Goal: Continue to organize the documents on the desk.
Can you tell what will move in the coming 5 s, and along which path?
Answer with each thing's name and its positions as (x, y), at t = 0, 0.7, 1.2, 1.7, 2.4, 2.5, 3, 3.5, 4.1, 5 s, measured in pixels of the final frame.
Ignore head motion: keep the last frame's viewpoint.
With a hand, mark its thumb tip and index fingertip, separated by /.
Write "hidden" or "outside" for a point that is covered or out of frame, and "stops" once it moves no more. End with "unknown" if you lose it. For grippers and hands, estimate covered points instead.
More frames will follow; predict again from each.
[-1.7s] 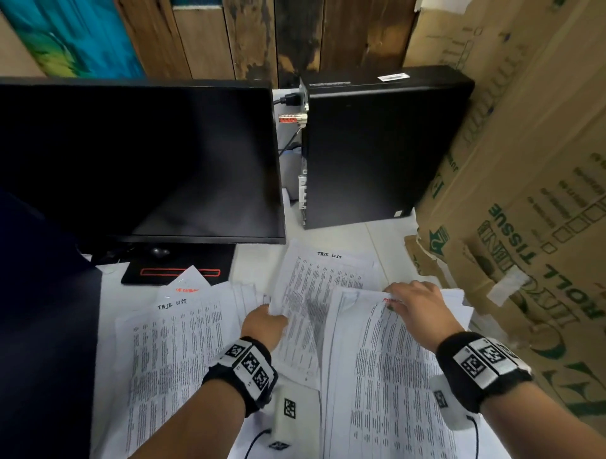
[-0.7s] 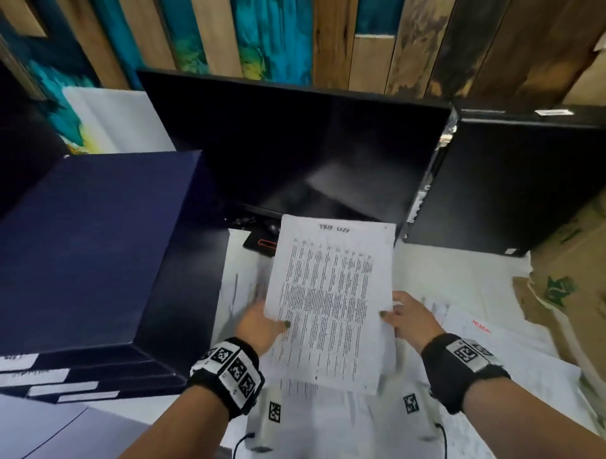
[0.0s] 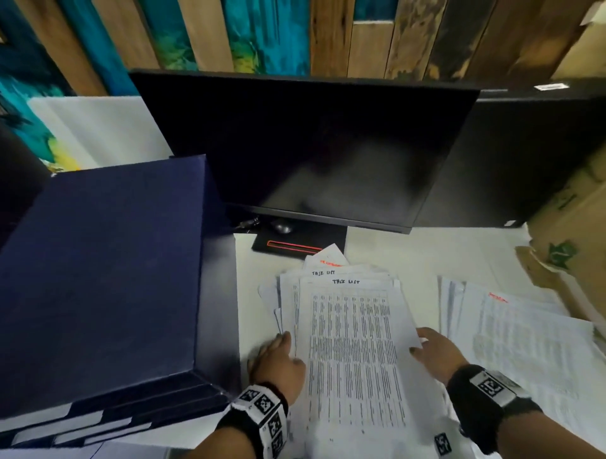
printed sheets with black TASK LIST heading: (352, 355) (355, 356) (359, 350) (371, 354) (362, 350) (360, 350) (359, 343) (360, 340) (361, 344) (366, 347)
left hand: (296, 353)/(285, 324) (299, 300)/(301, 282) (312, 285)/(306, 276) (313, 286)/(317, 287) (312, 280)/(313, 278) (313, 286)/(311, 278) (312, 279)/(309, 276) (319, 287)/(315, 267) (305, 281)/(310, 273) (313, 293)/(316, 284)
right hand: (412, 348)/(412, 336) (410, 332)/(421, 329) (406, 323)/(416, 343) (359, 299)/(356, 262) (352, 297)/(350, 274) (351, 298)/(349, 274) (348, 272)/(340, 257) (346, 280)/(341, 268) (379, 287)/(347, 266) (366, 277)/(347, 268)

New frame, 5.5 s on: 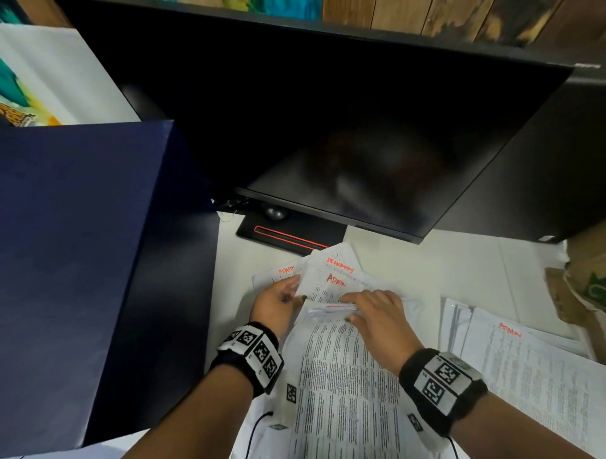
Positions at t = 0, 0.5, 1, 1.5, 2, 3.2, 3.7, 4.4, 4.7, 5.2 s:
printed sheets with black TASK LIST heading: (346, 380) (341, 393) (345, 401) (353, 397) (355, 399) (355, 399) (346, 404) (370, 399) (364, 370) (353, 378)
sheet with red TASK LIST heading: hidden (316, 297) (316, 297) (318, 302) (328, 301) (330, 296) (308, 250) (321, 268) hidden hidden
sheet with large dark red ADMIN heading: (336, 287) (329, 312) (340, 315) (347, 319) (351, 317) (350, 310) (339, 298) hidden hidden hidden
left hand: (300, 297)/(304, 281) (266, 316)/(276, 305) (292, 316)/(296, 311) (279, 311)/(284, 299) (297, 308)/(307, 287) (301, 304)/(308, 297) (248, 232)/(267, 220) (291, 261)/(298, 242) (309, 274)/(328, 266) (325, 291)/(323, 293)
right hand: (348, 313)/(338, 301) (344, 320)/(335, 315) (353, 328)/(342, 323) (361, 346)/(348, 333) (369, 337)/(355, 328) (370, 335)/(355, 324) (371, 341)/(357, 328) (392, 304)/(376, 293) (380, 283)/(360, 255) (370, 289)/(372, 285)

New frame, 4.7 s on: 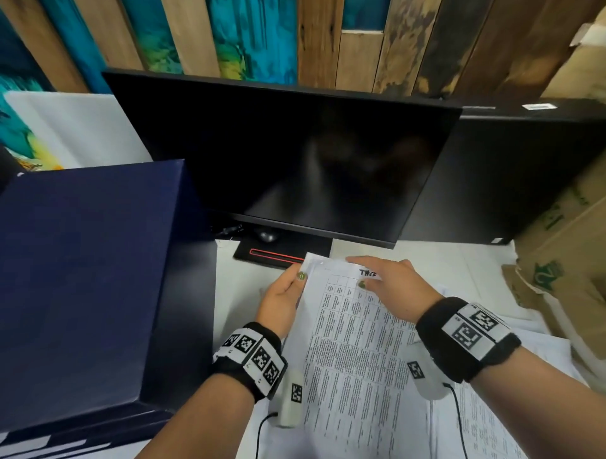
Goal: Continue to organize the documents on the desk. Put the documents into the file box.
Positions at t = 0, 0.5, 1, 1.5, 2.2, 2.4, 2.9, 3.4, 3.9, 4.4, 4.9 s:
printed sheets with black TASK LIST heading: (358, 350) (349, 357) (384, 328) (402, 399) outside outside outside outside outside outside (45, 396)
left hand: (304, 274)/(319, 266) (319, 285)/(317, 287) (328, 269)/(330, 255) (320, 316)/(322, 293) outside outside outside outside outside outside outside/(21, 398)
right hand: (363, 276)/(344, 255) (355, 280)/(357, 277) (442, 284)/(433, 271) (458, 344)/(447, 312) outside/(273, 430) outside outside/(112, 440) outside/(98, 431) (83, 439)/(84, 433) (66, 455)/(48, 431) (37, 429)/(85, 360)

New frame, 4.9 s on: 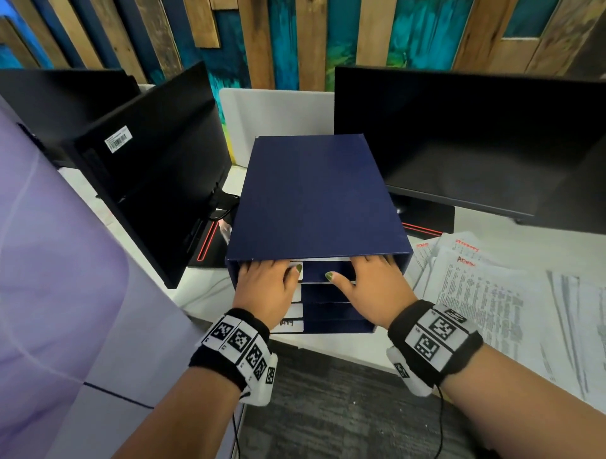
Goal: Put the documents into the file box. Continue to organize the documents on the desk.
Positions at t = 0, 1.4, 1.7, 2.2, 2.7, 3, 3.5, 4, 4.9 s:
sheet with large dark red ADMIN heading: (478, 308) (496, 333) (504, 342) (500, 338) (499, 336) (511, 335) (496, 331) (498, 312) (489, 322)
sheet with black ADMIN heading: hidden (502, 261) (502, 261) (502, 261) (497, 263) (480, 266) (474, 265) (489, 250) hidden
sheet with small red ADMIN heading: (423, 257) (423, 257) (423, 257) (423, 257) (423, 257) (423, 257) (423, 257) (423, 257) (437, 250)
left hand: (294, 268)/(295, 264) (449, 309)/(430, 296) (463, 330)/(434, 305) (451, 286)/(428, 259) (446, 279)/(453, 273) (450, 280)/(455, 272) (440, 278)/(439, 277) (448, 261)/(448, 253) (426, 246)/(428, 248)
right hand: (330, 271)/(341, 243) (561, 328)/(558, 322) (554, 336)/(560, 329) (547, 330)/(557, 328) (544, 277)/(530, 268) (513, 269)/(503, 267) (496, 269)/(494, 270) (505, 256)/(499, 257) (509, 285)/(485, 268)

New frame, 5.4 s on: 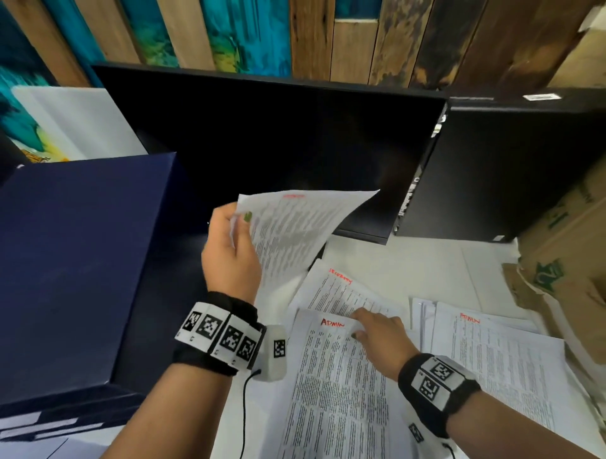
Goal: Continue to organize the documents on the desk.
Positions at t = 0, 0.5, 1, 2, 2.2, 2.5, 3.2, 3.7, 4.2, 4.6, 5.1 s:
sheet with large dark red ADMIN heading: (339, 393) (354, 389) (345, 370) (335, 353) (347, 361) (355, 368) hidden hidden hidden hidden hidden
sheet with small red ADMIN heading: (294, 237) (327, 270) hidden hidden hidden hidden hidden hidden hidden hidden hidden
printed sheet with red ADMIN heading: (502, 374) (502, 374) (502, 374) (502, 374) (497, 396) (506, 402) (378, 340) (362, 356) (358, 363) (360, 363) (324, 344)
printed sheet with red ADMIN heading: hidden hidden hidden hidden hidden hidden (503, 337) (503, 337) (503, 337) (481, 391) (399, 342)
left hand: (245, 216)/(253, 214) (268, 245)/(278, 246) (299, 293)/(315, 300) (292, 289)/(286, 279) (306, 294)/(304, 282) (312, 297)/(313, 289) (320, 288)/(326, 288) (313, 296)/(316, 288) (308, 299)/(310, 292) (310, 298)/(318, 295) (299, 298)/(309, 300)
right hand: (357, 327)/(346, 313) (378, 308)/(363, 302) (370, 297)/(359, 272) (449, 338)/(453, 304) (449, 336)/(455, 312) (467, 320)/(457, 319) (370, 275)/(354, 275) (389, 283)/(376, 273) (444, 345)/(446, 308) (438, 317)/(438, 319) (369, 271)/(365, 274)

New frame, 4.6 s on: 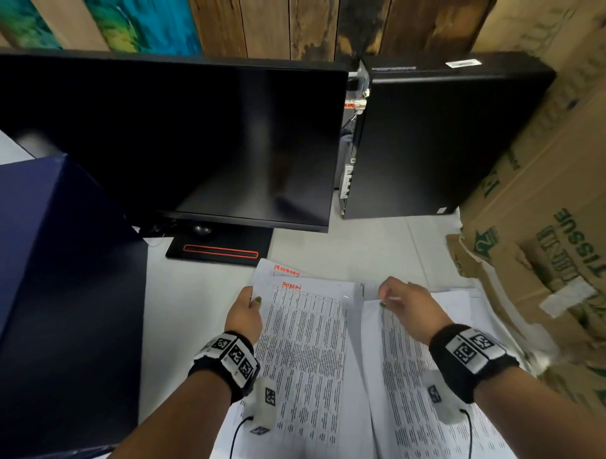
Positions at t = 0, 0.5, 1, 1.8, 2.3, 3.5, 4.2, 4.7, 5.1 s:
printed sheet with red ADMIN heading: (303, 364) (251, 350) hidden hidden hidden hidden hidden hidden hidden
printed sheet with red ADMIN heading: (417, 379) (327, 346) (279, 361) (299, 355) (303, 365) hidden hidden hidden hidden
printed sheet with red ADMIN heading: hidden (421, 317) (421, 317) (421, 317) (426, 389) (251, 348) (275, 359) (293, 374) (305, 375)
sheet with long bold red heading: hidden hidden hidden hidden hidden (337, 320) (337, 320) (416, 389) (453, 430)
left hand: (255, 299)/(265, 294) (243, 301)/(253, 302) (259, 296)/(261, 294) (247, 299)/(251, 301) (253, 301)/(256, 300) (257, 294)/(262, 296) (253, 313)/(258, 301) stops
right hand: (383, 301)/(382, 304) (309, 264)/(304, 269) (289, 273)/(275, 275) (391, 329)/(396, 284) (389, 333)/(393, 304) (302, 285)/(286, 278) (395, 308)/(405, 269) (409, 326)/(415, 296) (406, 331)/(415, 296)

